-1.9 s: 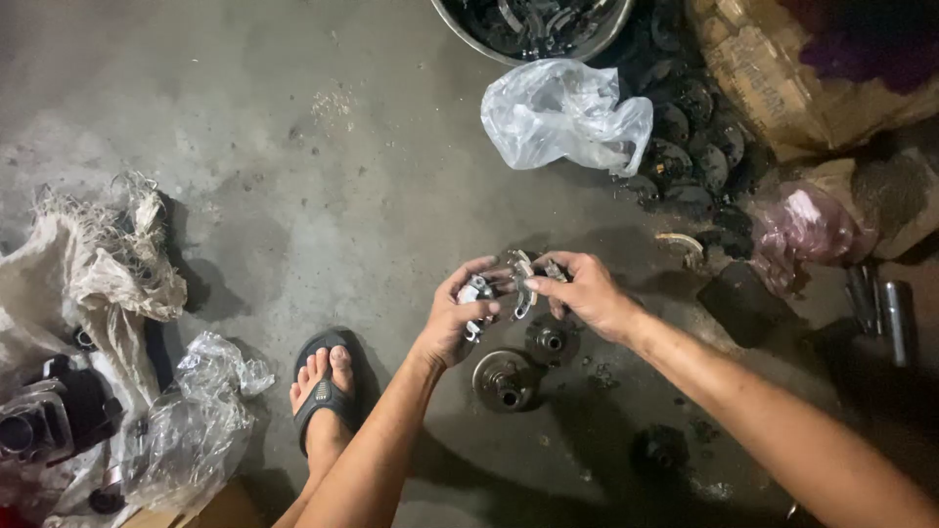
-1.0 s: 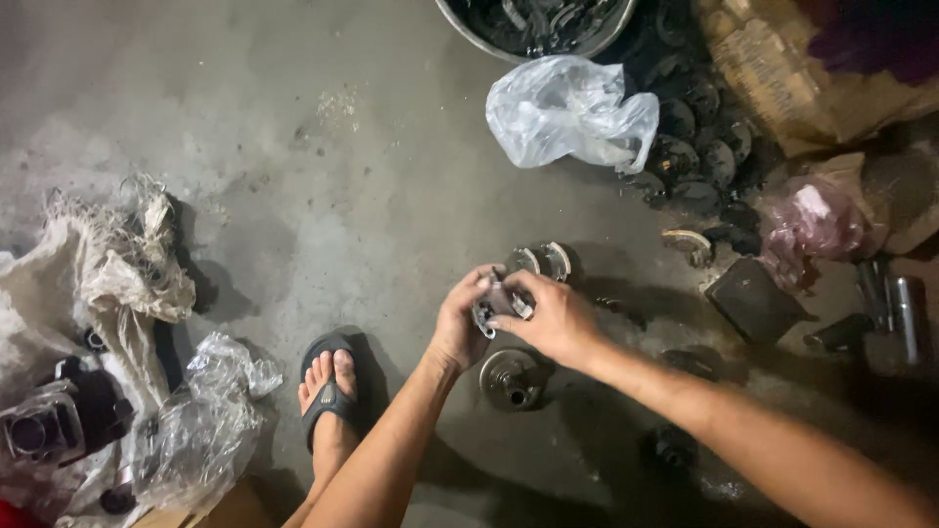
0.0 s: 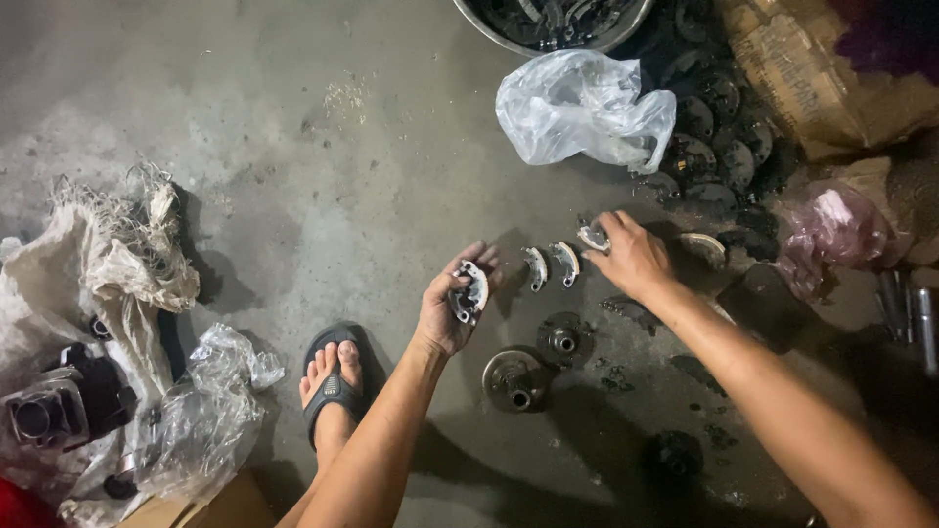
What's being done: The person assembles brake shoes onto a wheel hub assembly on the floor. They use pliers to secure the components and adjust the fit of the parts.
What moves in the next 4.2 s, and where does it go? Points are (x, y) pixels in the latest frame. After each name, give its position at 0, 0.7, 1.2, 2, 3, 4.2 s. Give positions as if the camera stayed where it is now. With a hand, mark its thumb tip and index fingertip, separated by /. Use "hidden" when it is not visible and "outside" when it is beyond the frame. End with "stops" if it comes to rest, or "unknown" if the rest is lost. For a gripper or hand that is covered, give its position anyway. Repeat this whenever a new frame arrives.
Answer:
silver curved brake shoe: (593, 238) (544, 295) (555, 287) (531, 276) (427, 243) (633, 349)
silver curved brake shoe: (471, 290) (486, 300) (527, 292) (517, 279) (441, 264) (441, 264)
silver curved brake shoe: hidden hidden (490, 287) (470, 273) (373, 262) (463, 229)
left hand: (462, 279)/(483, 243) (463, 280)/(509, 236) (496, 275)/(479, 227) (462, 270)/(440, 218) (345, 260)/(309, 222) (547, 344)/(568, 317)
right hand: (588, 257)/(603, 223) (514, 307)/(540, 282) (536, 307)/(535, 280) (516, 294)/(519, 270) (439, 257)/(431, 206) (641, 347)/(641, 338)

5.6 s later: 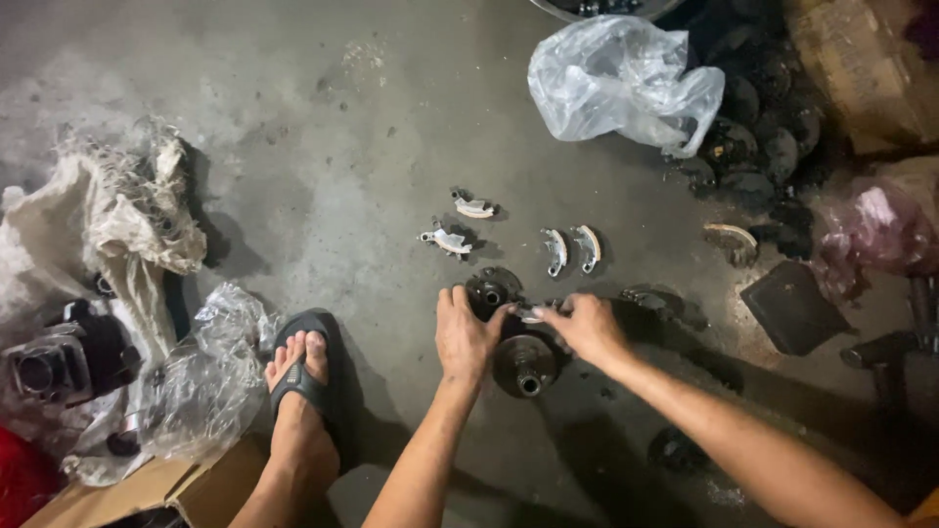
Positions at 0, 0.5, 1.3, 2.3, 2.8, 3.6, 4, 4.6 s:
silver curved brake shoe: (556, 251) (556, 251) (556, 251) (463, 312) (459, 318) (478, 322) stops
silver curved brake shoe: (588, 248) (589, 235) (505, 259) stops
left hand: (510, 310)/(471, 299) (496, 319)/(479, 282) (495, 324)/(475, 280) (460, 321)/(457, 303) (455, 326)/(442, 310) (553, 360)/(560, 341) (595, 439)/(612, 411) (599, 441)/(616, 414)
right hand: (542, 314)/(564, 320) (582, 245)/(602, 236) (500, 265)/(517, 252) (479, 327)/(478, 293) (476, 322)/(476, 311) (666, 377)/(668, 365) (663, 382)/(665, 372) (653, 380)/(659, 372)

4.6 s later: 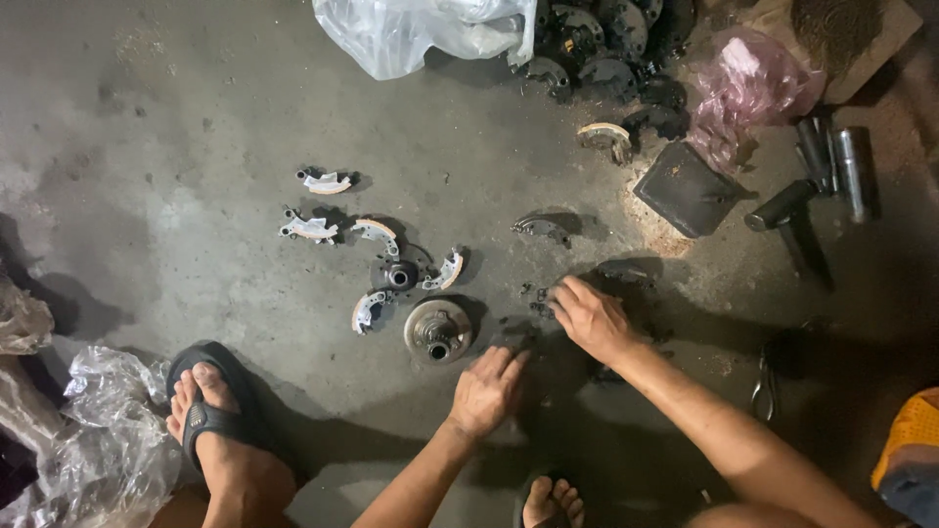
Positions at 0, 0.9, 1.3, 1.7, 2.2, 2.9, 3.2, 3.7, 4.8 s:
left hand: (518, 382)/(525, 351) (538, 309)/(535, 300) (466, 327)/(487, 323) (363, 313)/(360, 300) (363, 305)/(360, 292) (556, 418)/(567, 390) (532, 408)/(538, 381) (494, 394)/(496, 365) (535, 359)/(541, 314)
right hand: (552, 305)/(555, 296) (569, 326)/(563, 318) (543, 328)/(548, 317) (541, 330)/(544, 319) (539, 324)/(541, 313) (460, 265)/(459, 261) (419, 278)/(424, 270) (414, 282)/(421, 269) (577, 291)/(579, 280)

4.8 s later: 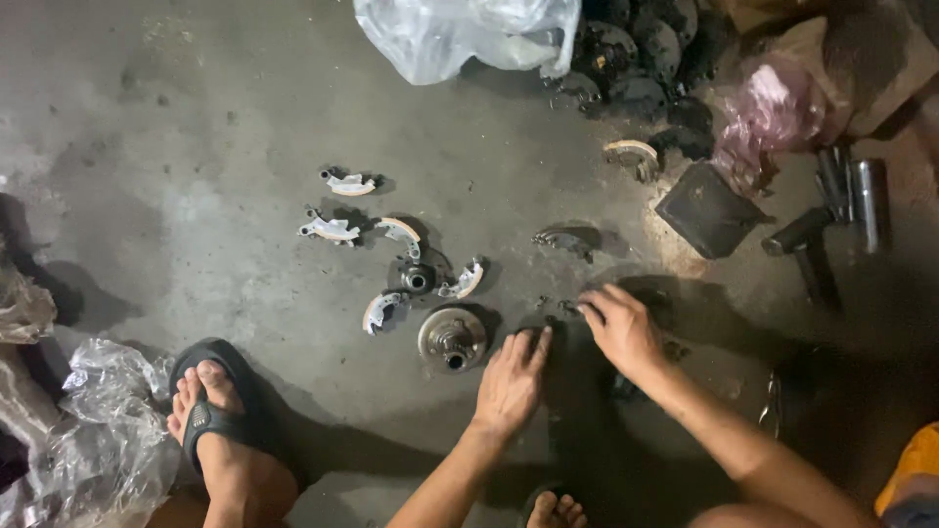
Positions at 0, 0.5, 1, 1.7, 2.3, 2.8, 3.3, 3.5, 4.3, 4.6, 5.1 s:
needle-nose pliers: (772, 403) (772, 403) (772, 403) (772, 403) (772, 403) (772, 403) (772, 403) (772, 403) (767, 414) (757, 415) (749, 346)
left hand: (537, 372)/(546, 328) (544, 349)/(546, 318) (536, 343)/(533, 334) (397, 255)/(390, 245) (485, 282)/(476, 252) (516, 244)/(531, 236) (383, 210)/(381, 200) (424, 219)/(423, 208) (414, 234)/(407, 227) (426, 235)/(421, 227) (438, 278)/(441, 270)
right hand: (583, 306)/(585, 296) (574, 317)/(577, 306) (560, 299)/(569, 290) (522, 291)/(520, 280) (523, 273)/(518, 259) (704, 279)/(693, 255) (778, 394)/(797, 388) (744, 330)/(771, 310) (755, 428)/(783, 436) (744, 429)/(759, 428) (730, 351)/(728, 376)

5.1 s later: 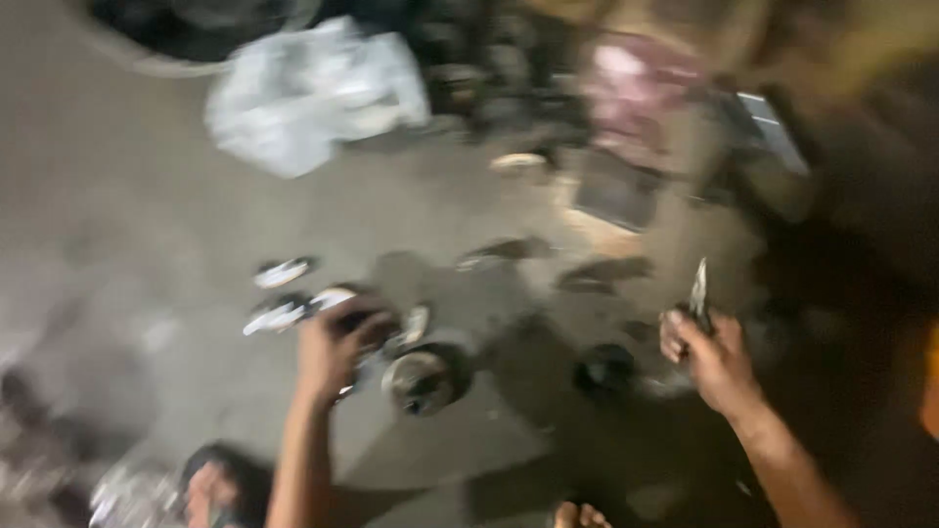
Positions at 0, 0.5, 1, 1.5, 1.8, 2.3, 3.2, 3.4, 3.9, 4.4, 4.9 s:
needle-nose pliers: (700, 298) (425, 288) (378, 321) (366, 332) (364, 324) (361, 340) (400, 347) (403, 357) (399, 347) (397, 351) (405, 345)
left hand: (380, 320)/(383, 311) (389, 315)/(390, 312) (374, 372)/(360, 363) (381, 367)/(363, 352) (383, 358)/(367, 350) (386, 358)/(371, 339) stops
right hand: (679, 310)/(687, 334) (407, 317)/(407, 312) (395, 333)/(404, 321) (391, 337)/(386, 323) (387, 341)/(388, 319) (383, 342)/(376, 324) (412, 359)/(441, 365) (417, 364)/(436, 372) (409, 347)/(428, 365) (407, 346)/(422, 365) (417, 338)/(431, 354)

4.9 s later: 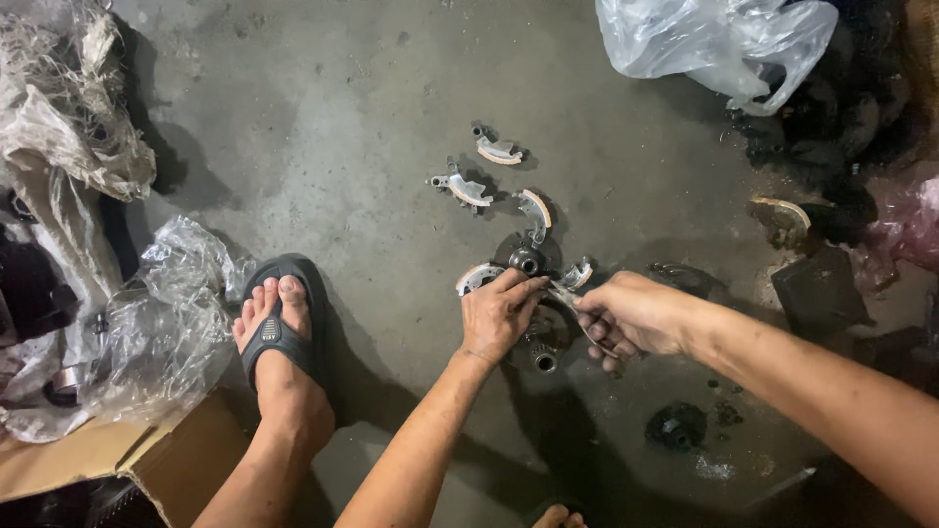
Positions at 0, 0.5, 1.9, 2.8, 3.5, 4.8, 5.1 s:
needle-nose pliers: (571, 301) (573, 304) (572, 308) (571, 299) (571, 304) (708, 506) (750, 496)
left hand: (535, 297)/(543, 278) (536, 299)/(547, 277) (538, 301)/(546, 280) (537, 303)/(546, 282) (538, 305)/(548, 281) (588, 302)/(602, 295) (583, 302)/(596, 293)
right hand: (581, 301)/(588, 324) (583, 301)/(586, 327) (583, 312)/(583, 338) (578, 304)/(587, 322) (582, 307)/(589, 329) outside (866, 488)/(858, 503)

